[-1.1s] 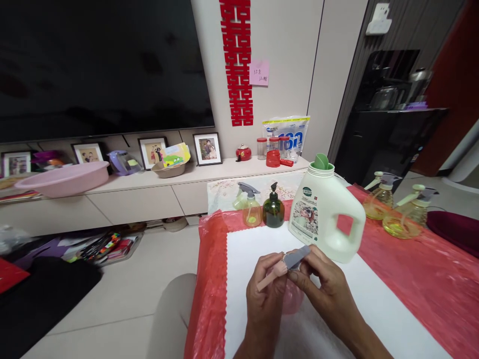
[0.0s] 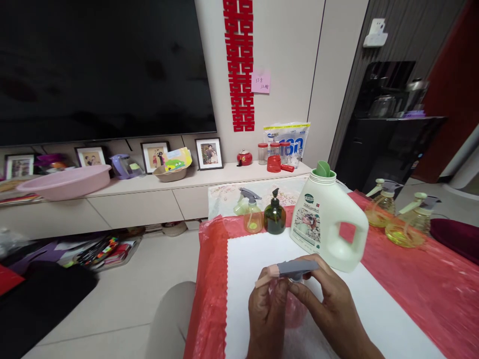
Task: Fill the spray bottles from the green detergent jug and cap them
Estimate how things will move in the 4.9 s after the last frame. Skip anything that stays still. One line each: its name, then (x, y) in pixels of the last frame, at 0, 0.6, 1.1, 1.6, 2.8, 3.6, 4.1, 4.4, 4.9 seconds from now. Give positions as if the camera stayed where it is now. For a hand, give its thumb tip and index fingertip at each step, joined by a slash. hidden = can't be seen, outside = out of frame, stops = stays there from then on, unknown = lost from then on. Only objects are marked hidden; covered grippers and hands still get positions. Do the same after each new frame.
pink translucent spray bottle: (294, 311) (294, 310) (289, 302) (289, 301) (294, 311) (289, 303) (292, 306) (293, 306) (294, 310)
grey and pink trigger spray head: (293, 268) (295, 272) (307, 266) (297, 267) (290, 268) stops
left hand: (285, 279)/(289, 273) (285, 283)/(291, 277) (295, 288)/(289, 268) (293, 289)/(292, 273) (285, 283)/(291, 271) (297, 281)/(298, 272) (294, 279)/(288, 261) (291, 279)/(287, 272) (287, 282)/(291, 269)
right hand: (291, 278)/(287, 269) (291, 282)/(293, 270) (302, 281)/(301, 262) (295, 280)/(296, 271) (295, 281)/(289, 275) (298, 281)/(295, 275) (299, 279)/(285, 261) (297, 280)/(283, 263) (295, 281)/(293, 273)

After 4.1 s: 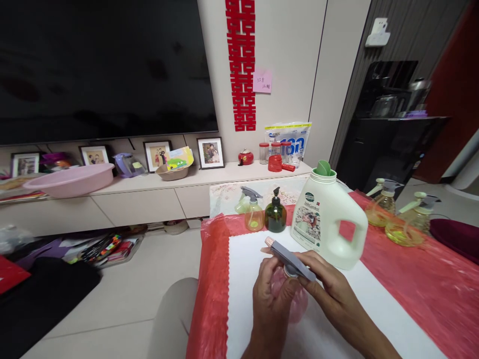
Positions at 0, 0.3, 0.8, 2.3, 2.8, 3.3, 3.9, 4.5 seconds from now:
left hand: (294, 274)/(288, 258) (291, 274)/(288, 268) (287, 277)/(291, 264) (292, 273)/(293, 248) (289, 269)/(294, 250) (291, 271)/(290, 255) (292, 271)/(295, 256) (298, 279)/(295, 266)
right hand: (299, 274)/(285, 257) (297, 275)/(283, 259) (295, 276)/(293, 269) (297, 272)/(288, 270) (296, 272)/(289, 268) (294, 272)/(286, 266) (295, 272)/(287, 267) (294, 279)/(283, 267)

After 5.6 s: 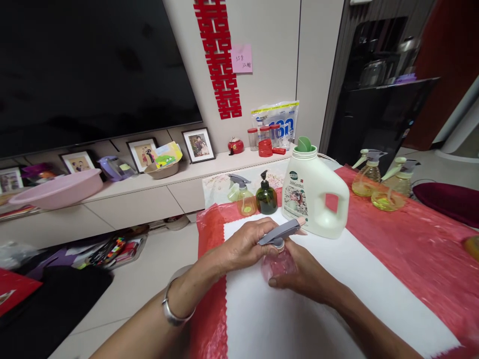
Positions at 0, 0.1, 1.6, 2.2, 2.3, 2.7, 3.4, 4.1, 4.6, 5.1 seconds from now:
left hand: (288, 250)/(292, 240) (287, 248)/(292, 239) (282, 251)/(285, 240) (283, 252)/(284, 242) (282, 251)/(280, 233) (284, 255)/(278, 238) (285, 247)/(281, 241) (280, 247)/(283, 229) (279, 245)/(274, 241) (272, 243)/(281, 240)
right hand: (272, 279)/(269, 251) (272, 279)/(269, 249) (276, 282)/(265, 248) (297, 237)/(295, 250) (298, 238)/(298, 253) (299, 243)/(303, 258) (297, 251)/(305, 274) (283, 246)/(281, 246) (283, 247)/(278, 241) (280, 249)/(285, 247)

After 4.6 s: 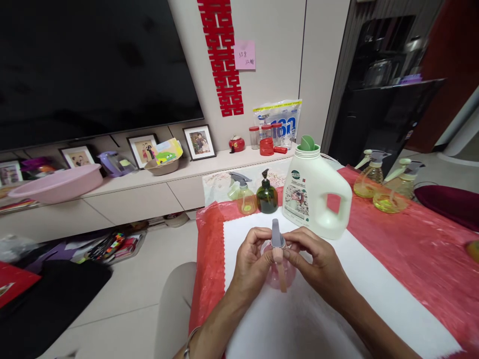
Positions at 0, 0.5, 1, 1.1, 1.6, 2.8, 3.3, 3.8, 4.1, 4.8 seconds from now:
left hand: (281, 245)/(274, 241) (273, 243)/(282, 240) (279, 245)/(277, 240) (278, 246)/(275, 239) (274, 245)/(277, 235) (270, 244)/(274, 239) (271, 245)/(274, 237) (277, 242)/(280, 237) (276, 240)/(282, 235) (275, 241)/(279, 237)
right hand: (284, 247)/(279, 241) (281, 249)/(286, 247) (283, 247)/(279, 248) (281, 248)/(278, 244) (277, 249)/(286, 252) (276, 249)/(278, 241) (278, 248)/(273, 238) (283, 247)/(275, 240) stops

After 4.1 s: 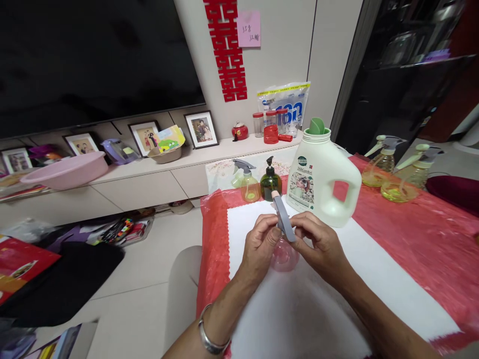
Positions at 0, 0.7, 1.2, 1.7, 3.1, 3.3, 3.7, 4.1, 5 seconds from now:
pink translucent spray bottle: (284, 256) (284, 258) (284, 260) (284, 257) (286, 257) (284, 249) (277, 239) (272, 235) (285, 238)
grey and pink trigger spray head: (283, 217) (285, 220) (282, 219) (285, 218) (285, 217) (292, 212) (274, 199) (271, 198) (294, 188)
left hand: (281, 226)/(287, 221) (279, 227)/(283, 223) (291, 234)/(285, 225) (283, 232)/(289, 217) (285, 244)/(278, 218) (301, 272)/(269, 216) (293, 257)/(269, 219) (292, 250)/(261, 217) (300, 271)/(271, 218)
right hand: (289, 231)/(283, 227) (283, 235)/(281, 227) (284, 238)/(283, 230) (284, 234)/(285, 235) (284, 236)/(285, 230) (288, 231)/(289, 227) (293, 223)/(286, 217) (285, 235)/(278, 216) (303, 225)/(290, 210)

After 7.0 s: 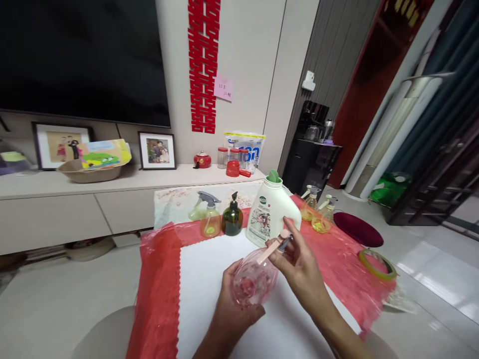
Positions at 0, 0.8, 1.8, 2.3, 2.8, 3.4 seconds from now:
pink translucent spray bottle: (254, 279) hidden hidden (314, 242) stops
grey and pink trigger spray head: (283, 242) hidden hidden (337, 214) hidden hidden
yellow spray bottle with grey trigger: (211, 220) (211, 220) (211, 220) (211, 220) (211, 220) (224, 239)
left hand: (265, 302)/(243, 263) (260, 298)/(256, 280) (263, 302)/(261, 286) (260, 303)/(257, 282) (252, 294)/(251, 275) (229, 280)/(204, 257)

